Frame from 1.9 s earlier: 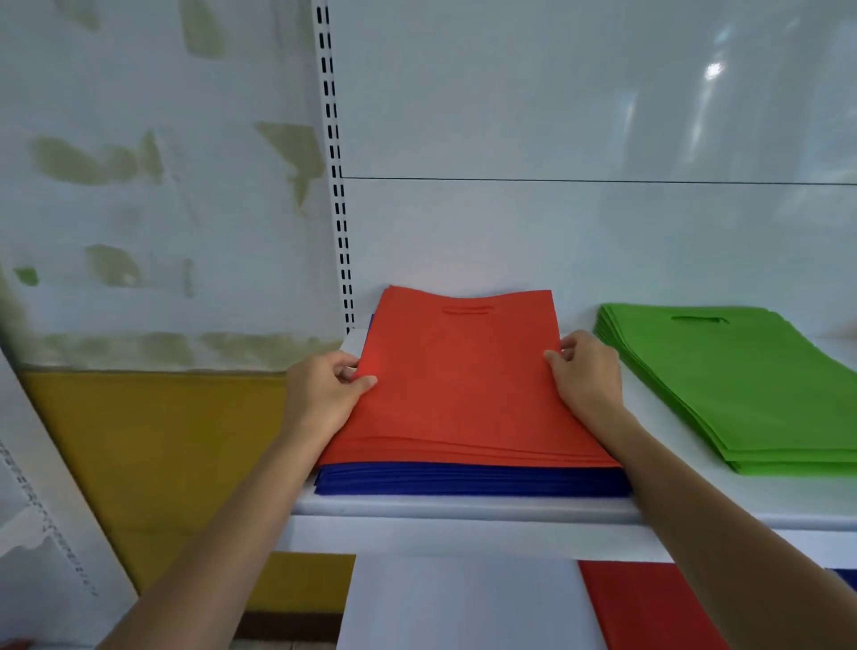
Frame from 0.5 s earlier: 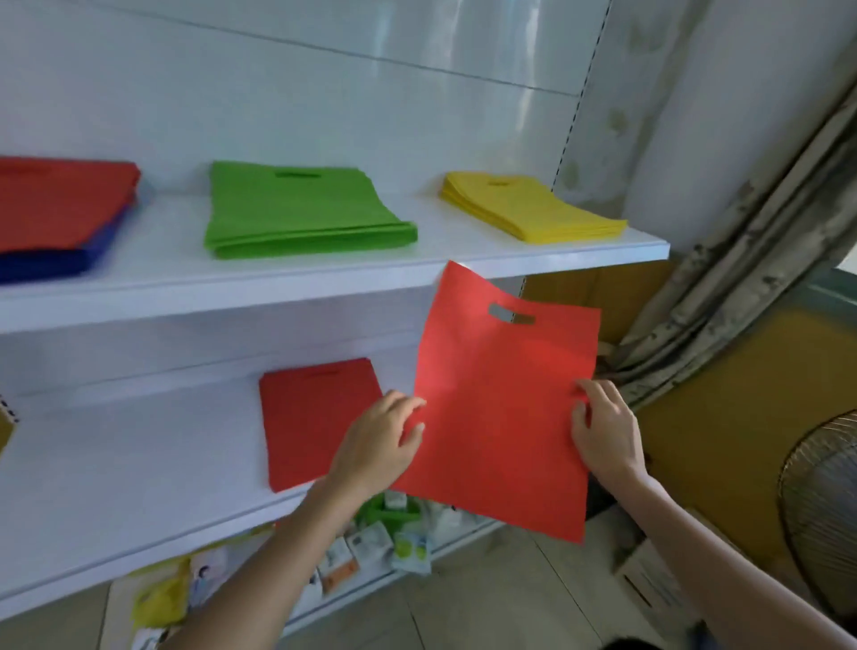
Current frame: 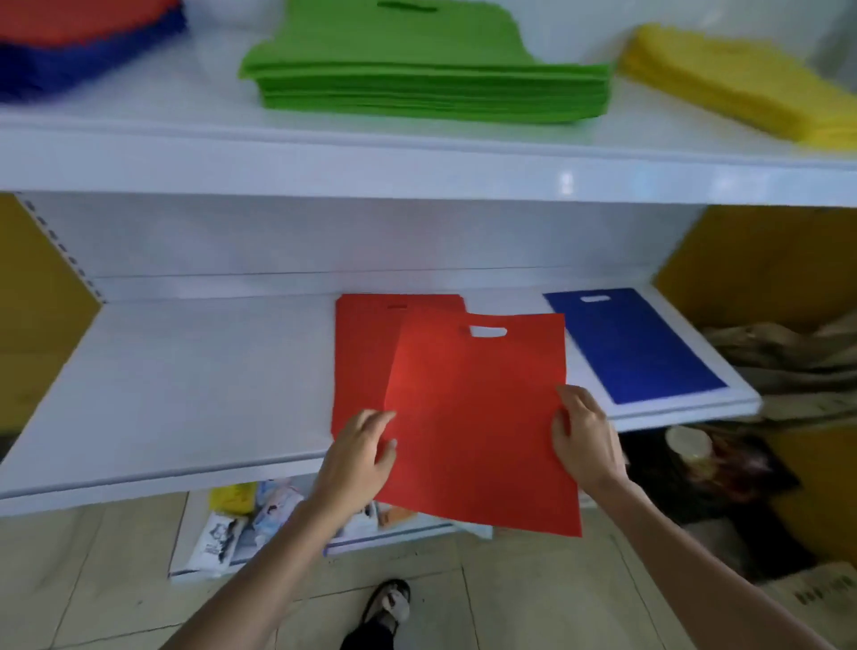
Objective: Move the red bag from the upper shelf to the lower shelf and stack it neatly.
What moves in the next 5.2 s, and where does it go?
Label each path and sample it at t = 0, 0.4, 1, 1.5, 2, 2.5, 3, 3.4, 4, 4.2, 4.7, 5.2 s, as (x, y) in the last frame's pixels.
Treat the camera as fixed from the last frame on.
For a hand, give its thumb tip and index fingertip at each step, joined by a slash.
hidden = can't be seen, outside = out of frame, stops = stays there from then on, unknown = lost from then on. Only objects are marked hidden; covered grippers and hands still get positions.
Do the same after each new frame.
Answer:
red bag with cut-out handle: (478, 418) (408, 366) (408, 365) (398, 360) (398, 360) (398, 360) (398, 360) (398, 360) (398, 360) (398, 360) (398, 360) hidden
red bag with cut-out handle: (67, 16) (67, 16) (67, 16) (67, 16) (67, 16) (67, 16) (22, 46) outside (578, 150) (705, 383) (502, 495) (406, 370)
left hand: (395, 435)/(396, 409) (344, 381)/(343, 361) (361, 389)/(345, 358) (352, 374)/(366, 347) outside outside outside outside (306, 79)/(348, 84) (542, 364)/(552, 329) (406, 484)/(421, 462) (344, 395)/(340, 365)
right hand: (564, 414)/(559, 386) (461, 362)/(464, 332) (475, 370)/(473, 343) (579, 304)/(558, 266) outside outside (122, 2)/(158, 3) outside (854, 103)/outside outside (596, 475)/(591, 458) (466, 353)/(464, 337)

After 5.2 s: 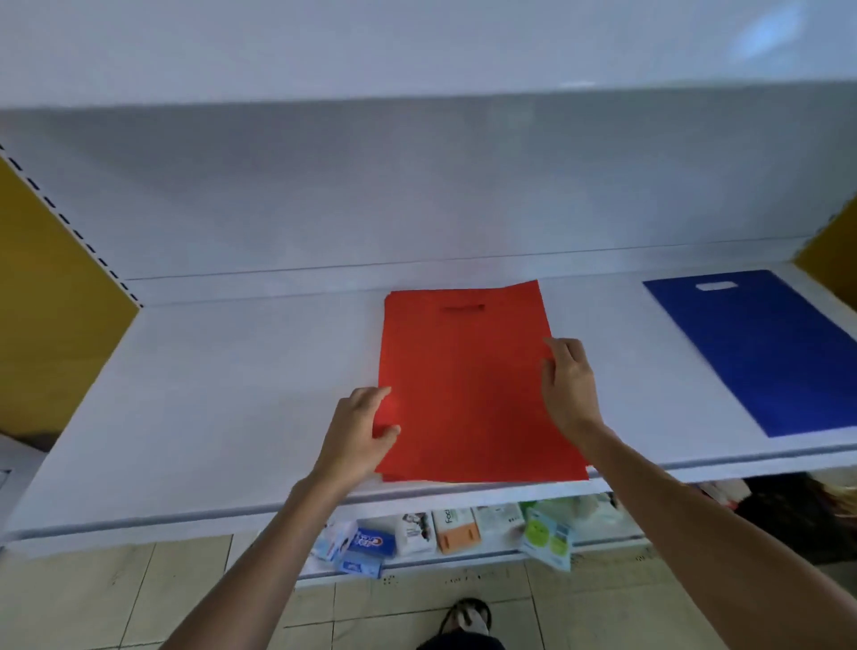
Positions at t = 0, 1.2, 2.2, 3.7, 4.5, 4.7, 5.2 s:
red bag with cut-out handle: outside outside outside outside (706, 534) (568, 432) (473, 379)
left hand: (396, 421)/(390, 381) (440, 413)/(451, 362) outside unknown
right hand: (551, 365)/(546, 343) outside outside unknown

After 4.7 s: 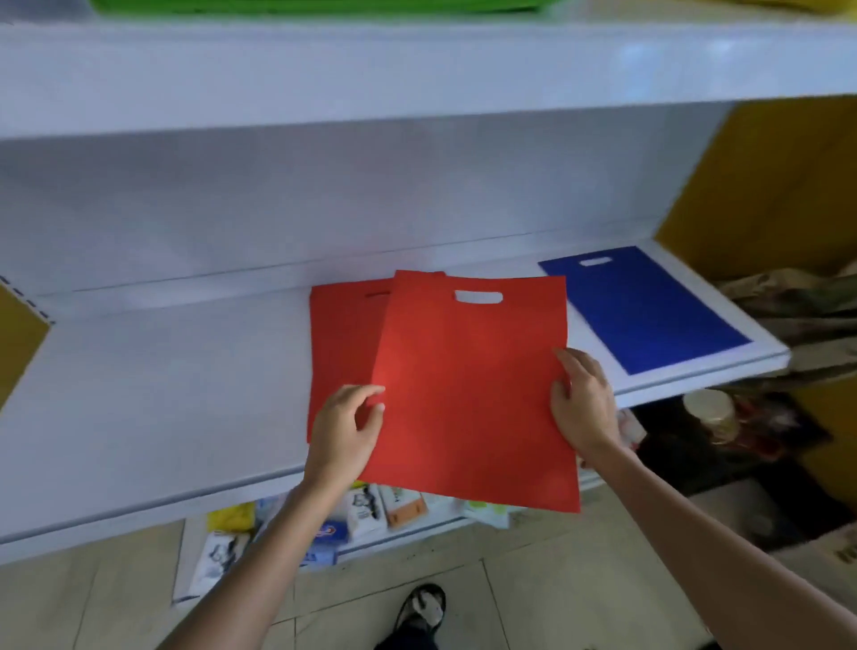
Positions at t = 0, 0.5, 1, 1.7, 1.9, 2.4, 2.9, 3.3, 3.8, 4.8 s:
red bag with cut-out handle: (471, 389) (394, 355) (391, 351) (372, 353) stops
red bag with cut-out handle: outside outside outside outside outside outside outside outside outside (474, 409)
left hand: (379, 406)/(384, 390) (339, 407)/(324, 372) (322, 389)/(308, 362) (172, 250)/(195, 182) outside outside outside outside outside (363, 409)/(372, 385)
right hand: (564, 385)/(558, 351) (464, 344)/(456, 320) (459, 332)/(460, 308) (556, 55)/(549, 17) outside outside outside outside outside (583, 377)/(568, 351)

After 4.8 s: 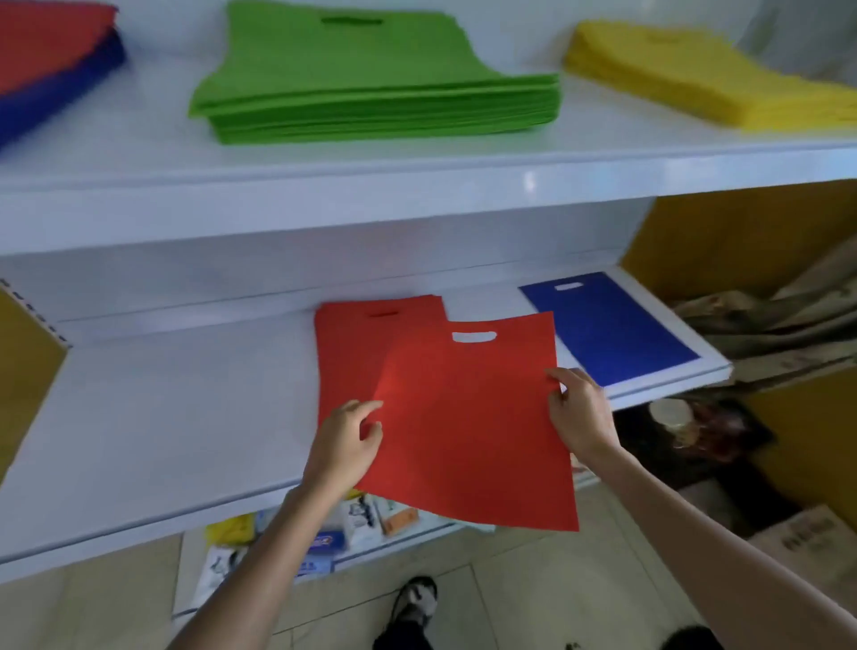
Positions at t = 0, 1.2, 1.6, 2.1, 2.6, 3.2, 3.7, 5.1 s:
red bag with cut-out handle: (469, 420) (392, 370) (374, 368) stops
red bag with cut-out handle: (40, 40) (40, 40) (40, 40) (40, 40) (40, 40) outside outside (449, 407)
left hand: (376, 421)/(383, 400) (339, 388)/(324, 364) (361, 409)/(356, 372) (263, 223)/(269, 150) outside outside outside (360, 436)/(365, 414)
right hand: (559, 391)/(547, 369) (447, 356)/(452, 341) (485, 357)/(484, 329) (562, 57)/(570, 7) outside (40, 29)/(81, 27) outside (533, 388)/(524, 373)

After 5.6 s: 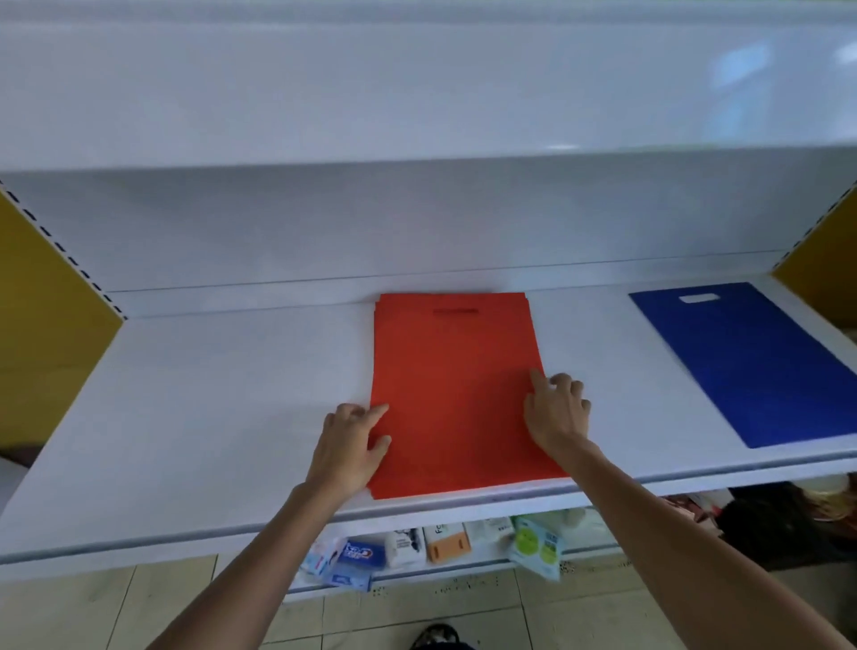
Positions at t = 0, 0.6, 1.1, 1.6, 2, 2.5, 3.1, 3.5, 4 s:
red bag with cut-out handle: outside outside outside outside (2, 26) outside outside outside (648, 567)
left hand: (389, 429)/(385, 395) (410, 462)/(416, 419) unknown
right hand: (535, 392)/(538, 366) (612, 407)/(615, 343) unknown

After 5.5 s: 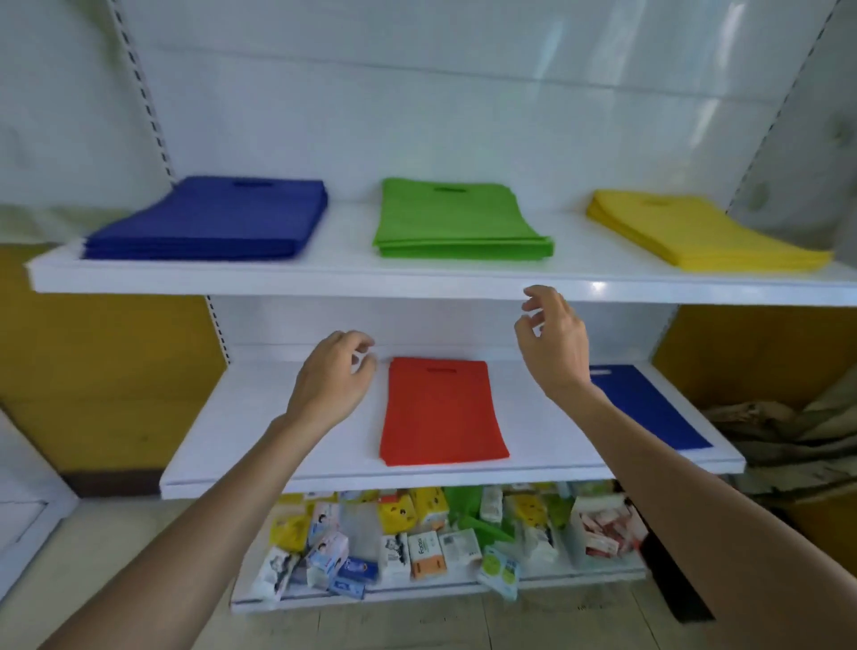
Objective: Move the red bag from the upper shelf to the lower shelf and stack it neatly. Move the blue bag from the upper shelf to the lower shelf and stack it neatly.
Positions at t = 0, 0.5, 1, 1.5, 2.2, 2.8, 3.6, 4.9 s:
blue bag with cut-out handle: (225, 209) (225, 209) (225, 209) (238, 220) (311, 176) (852, 528) (714, 474) (635, 410)
left hand: (369, 351)/(373, 340) (137, 211)/(143, 206) (164, 216)/(154, 211) (144, 205)/(142, 201) (209, 172)/(223, 159) (686, 441)/(708, 423) (633, 449)/(639, 441) (612, 424)/(597, 411)
right hand: (529, 317)/(526, 292) (340, 204)/(341, 188) (306, 205)/(327, 207) (310, 205)/(319, 203) (395, 151)/(396, 140) outside (801, 487)/(789, 470) (671, 408)/(667, 398)

